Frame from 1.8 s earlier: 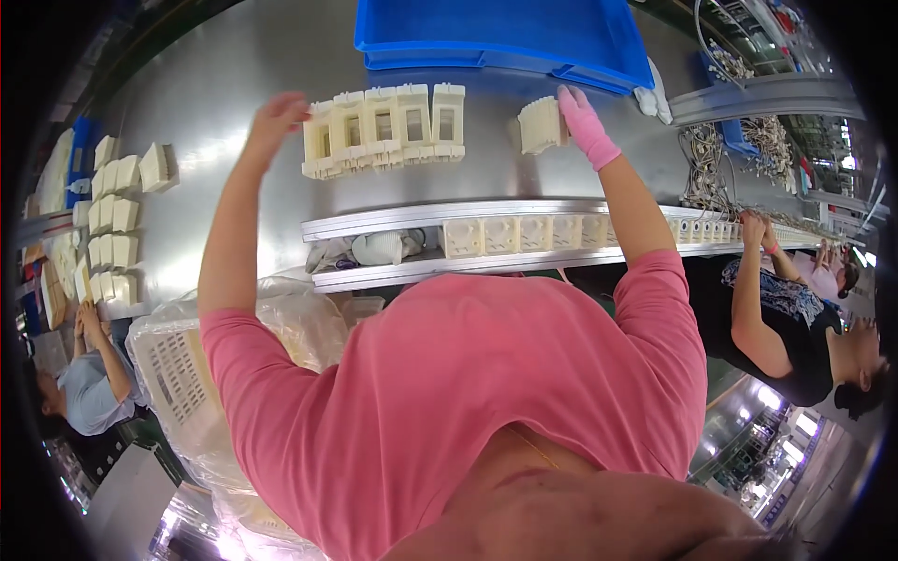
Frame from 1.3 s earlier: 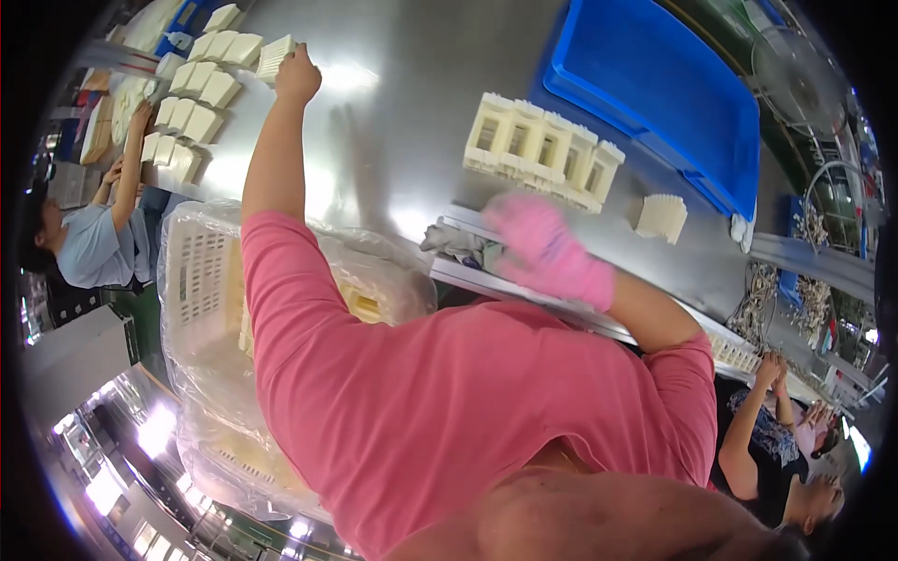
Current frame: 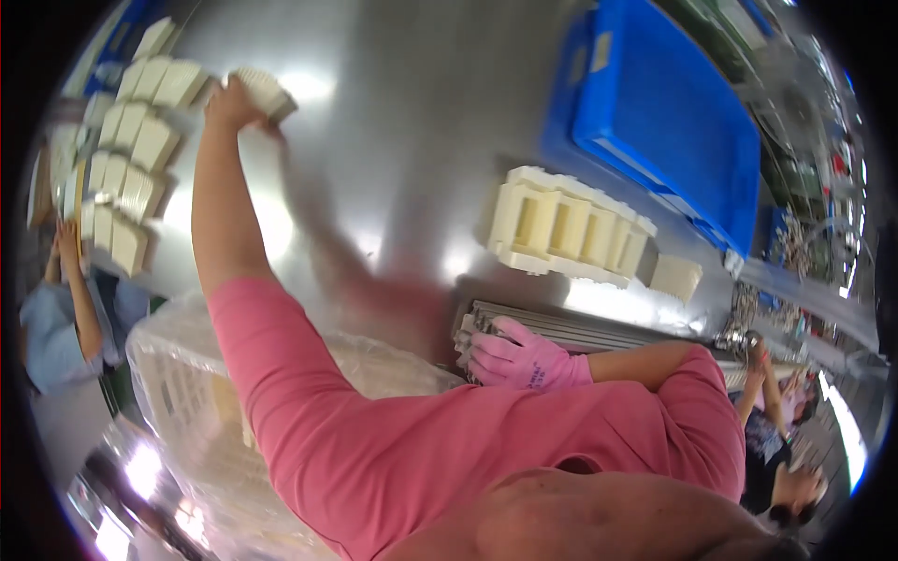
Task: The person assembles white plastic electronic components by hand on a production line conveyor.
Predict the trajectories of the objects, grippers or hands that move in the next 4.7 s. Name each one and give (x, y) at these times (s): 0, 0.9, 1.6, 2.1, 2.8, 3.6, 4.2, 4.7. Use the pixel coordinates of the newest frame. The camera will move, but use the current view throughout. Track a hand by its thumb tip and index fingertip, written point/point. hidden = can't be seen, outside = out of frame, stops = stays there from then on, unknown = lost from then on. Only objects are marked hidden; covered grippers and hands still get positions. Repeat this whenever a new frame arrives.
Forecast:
stack of cream plastic covers: (264, 94) (691, 285) (683, 279) (677, 272) (697, 292) stops
white plastic housing frame: (634, 245) (634, 245) (634, 245) (583, 205) (677, 229) (695, 312) (696, 319) (633, 381)
cream plastic cover: hidden hidden hidden hidden (719, 278) (686, 311) (682, 302) (631, 380)
left hand: (255, 118)/(233, 74) (651, 281)/(649, 222) (678, 285)/(676, 273) (572, 185)/(579, 164) (672, 200)/(668, 196) (679, 285)/(677, 270) (681, 300)/(678, 279) (612, 345)/(615, 298)
right hand: (497, 365)/(475, 356) (689, 301)/(701, 257) (676, 272)/(690, 254) (681, 271)/(693, 259) (713, 286)/(716, 278) (678, 319)/(705, 300) (687, 336)/(694, 305) (677, 411)/(679, 394)

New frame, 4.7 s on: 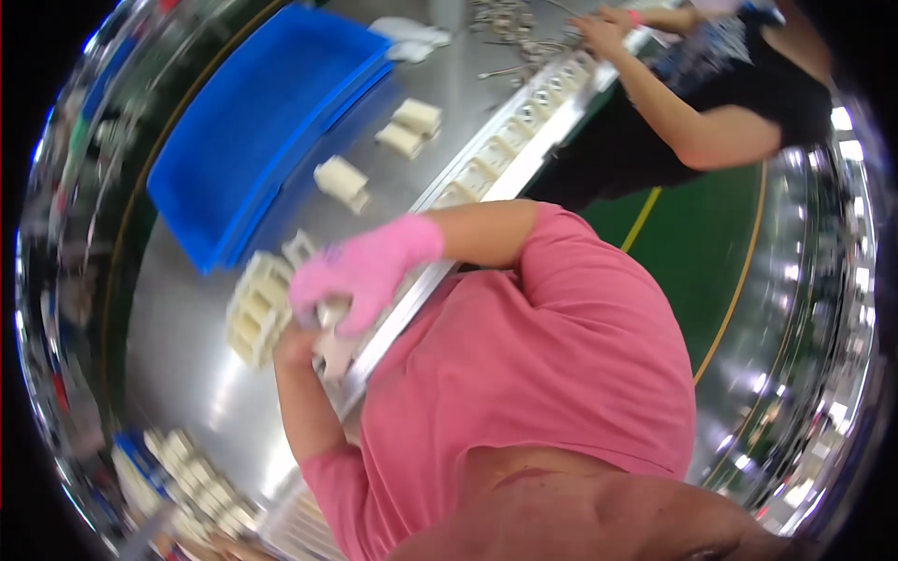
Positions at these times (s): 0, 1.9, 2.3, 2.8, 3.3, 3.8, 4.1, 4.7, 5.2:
white plastic housing frame: (334, 344) (398, 255) (449, 228) (505, 189) (530, 154) (487, 166) hidden hidden hidden
white plastic housing frame: (299, 251) (299, 251) (299, 251) (299, 251) (299, 251) (299, 251) (299, 251) (298, 230) (328, 224)
cream plastic cover: (334, 344) (398, 256) (447, 231) (500, 192) (523, 159) hidden hidden hidden hidden
row of assembled white housings: (470, 182) (459, 191) (491, 166) (541, 113) (556, 98) stops
left hand: (327, 328)/(317, 291) (382, 309)/(387, 288) (430, 268)/(427, 235) (520, 168)/(509, 131) (468, 121)/(456, 90) (254, 235)/(240, 226) (295, 248)/(301, 235) (296, 233)/(286, 219) (316, 221)/(322, 206)
right hand: (345, 335)/(325, 327) (394, 211)/(380, 226) (452, 185)/(436, 199) (519, 151)/(497, 156) (540, 123)/(519, 129) (476, 158)/(469, 141) (465, 148)/(447, 128) (398, 139)/(395, 120) (346, 221)/(341, 201)

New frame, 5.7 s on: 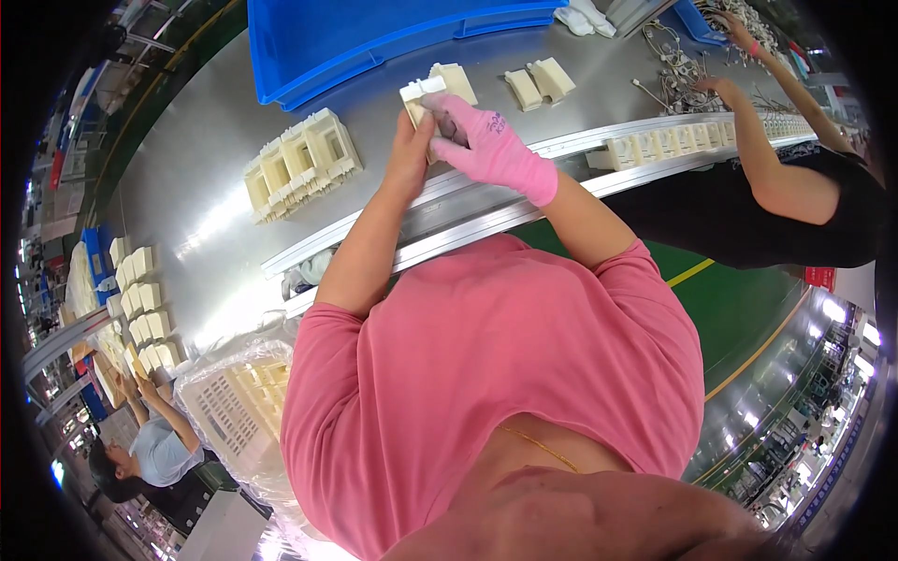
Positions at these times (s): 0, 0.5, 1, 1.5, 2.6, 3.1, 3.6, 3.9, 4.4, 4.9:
white plastic housing frame: (427, 111) (484, 187) (599, 156) hidden hidden hidden hidden hidden hidden hidden
white plastic housing frame: (331, 144) (331, 144) (341, 143) (359, 108) (435, 124) (534, 166) hidden hidden hidden hidden
white plastic housing frame: hidden hidden hidden hidden (332, 143) (332, 143) (338, 111) (358, 106) (417, 110) (413, 96)
cream plastic cover: (425, 112) (484, 187) hidden hidden hidden hidden hidden hidden hidden hidden
cream plastic cover: hidden hidden hidden (450, 67) (439, 121) hidden hidden hidden hidden hidden
cream plastic cover: hidden hidden hidden hidden hidden hidden hidden (433, 79) (423, 104) (419, 103)
left hand: (423, 111)/(432, 103) (450, 157)/(459, 154) (306, 155)/(318, 149) (351, 103)/(358, 101) (443, 120)/(447, 108) (384, 123)/(382, 102) (322, 105)/(321, 90) (347, 90)/(355, 81) (409, 107)/(419, 98) (399, 103)/(411, 83)
right hand: (440, 139)/(432, 100) (513, 163)/(496, 115) (476, 97)/(492, 84) (448, 80)/(459, 76) (459, 129)/(448, 90) (532, 163)/(534, 150) (438, 90)/(454, 74) (436, 86)/(451, 69) (428, 115)/(438, 98) (423, 119)/(433, 81)

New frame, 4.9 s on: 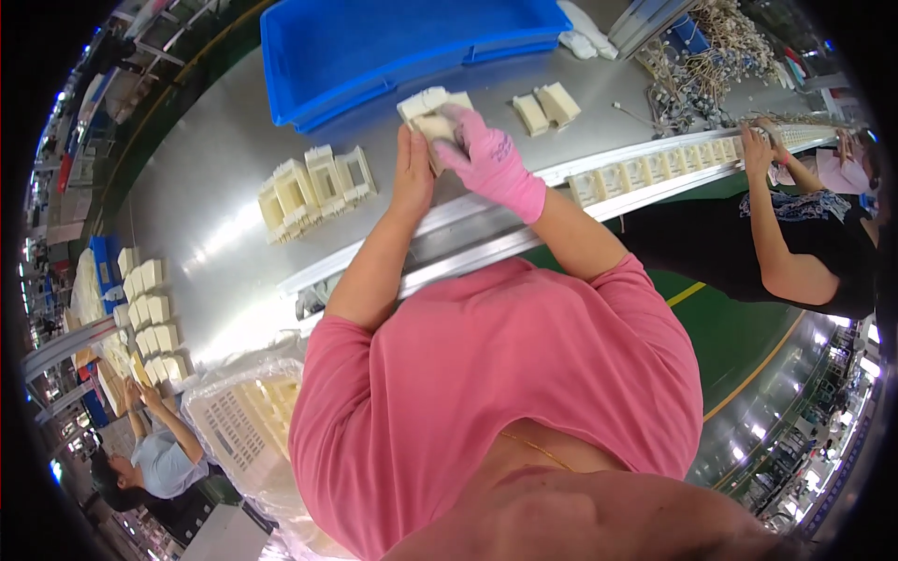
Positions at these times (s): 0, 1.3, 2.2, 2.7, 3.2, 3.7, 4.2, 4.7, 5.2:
white plastic housing frame: (429, 123) (557, 199) hidden hidden hidden hidden hidden hidden hidden
white plastic housing frame: (355, 175) (359, 182) (427, 135) (434, 137) (479, 229) (530, 207) stops
white plastic housing frame: (324, 180) (324, 180) (324, 180) (324, 180) (324, 180) (326, 178) (370, 128) (426, 129) (437, 138)
cream plastic cover: hidden hidden hidden hidden hidden hidden (447, 93) (433, 133) (432, 138)
left hand: (415, 130)/(425, 110) (362, 171)/(371, 171) (418, 130)/(429, 122) (432, 136)/(438, 122) (441, 187)/(445, 170) (318, 156)/(317, 145) (368, 117)/(374, 109) (415, 129)/(426, 112) (437, 137)/(441, 124)
right hand: (439, 146)/(449, 109) (493, 126)/(506, 112) (445, 146)/(447, 116) (447, 169)/(434, 127) (484, 216)/(471, 200) (458, 126)/(470, 106) (452, 105)/(462, 96) (441, 147)/(443, 111) (452, 152)/(437, 113)

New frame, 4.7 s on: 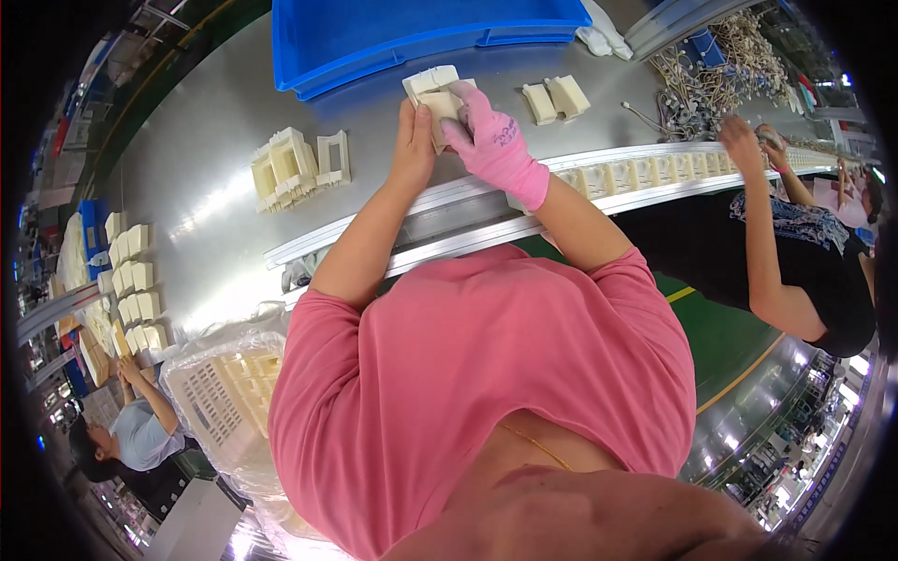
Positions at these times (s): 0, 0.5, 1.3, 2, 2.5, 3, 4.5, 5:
white plastic housing frame: (434, 105) (443, 117) (598, 180) (598, 180) hidden hidden hidden hidden
white plastic housing frame: (333, 158) (333, 158) (336, 163) (367, 140) (412, 100) (427, 111) (639, 176) (639, 176)
white plastic housing frame: (295, 158) (295, 158) (295, 158) (295, 158) (295, 158) (295, 158) (295, 158) (394, 102)
left hand: (423, 104)/(434, 89) (443, 115)/(448, 103) (353, 152)/(351, 150) (361, 119)/(361, 119) (397, 105)/(402, 101) (419, 109)/(427, 93) (354, 123)/(328, 88) (378, 97)/(379, 92)
right hand: (448, 125)/(454, 89) (459, 131)/(448, 90) (544, 186)/(540, 165) (439, 114)/(454, 84) (455, 120)/(453, 124) (445, 129)/(450, 94) (451, 109)/(468, 95) (458, 94)/(468, 80)

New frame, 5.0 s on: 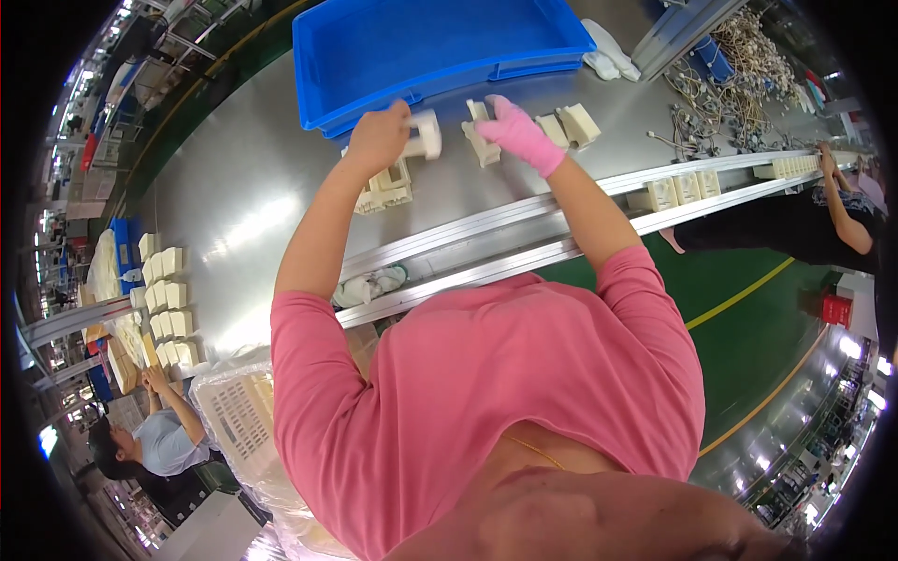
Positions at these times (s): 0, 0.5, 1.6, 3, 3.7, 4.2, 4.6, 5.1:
white plastic housing frame: (415, 136) (444, 141) hidden (649, 193) (649, 193) hidden hidden hidden
white plastic housing frame: (393, 182) (393, 182) (387, 167) (451, 137) (496, 180) (636, 195) stops
white plastic housing frame: hidden hidden hidden (394, 174) (394, 174) (390, 167) (432, 194) (442, 137)
cream plastic cover: (478, 115) (456, 144) hidden hidden hidden hidden hidden hidden
cream plastic cover: hidden hidden hidden (458, 142) (495, 181) hidden hidden hidden
left hand: (401, 130)/(402, 126) (437, 134)/(449, 130) (392, 139)/(388, 120) (436, 135)/(450, 124) (498, 176)/(507, 173) (416, 167)/(412, 166) (425, 175)/(427, 172) (432, 136)/(442, 134)
right hand: (476, 125)/(486, 110) (462, 153)/(470, 128) (594, 178)/(609, 162) (462, 157)/(469, 122) (508, 174)/(491, 115) (560, 146)/(571, 139) (472, 148)/(480, 130) (471, 151)/(478, 158)

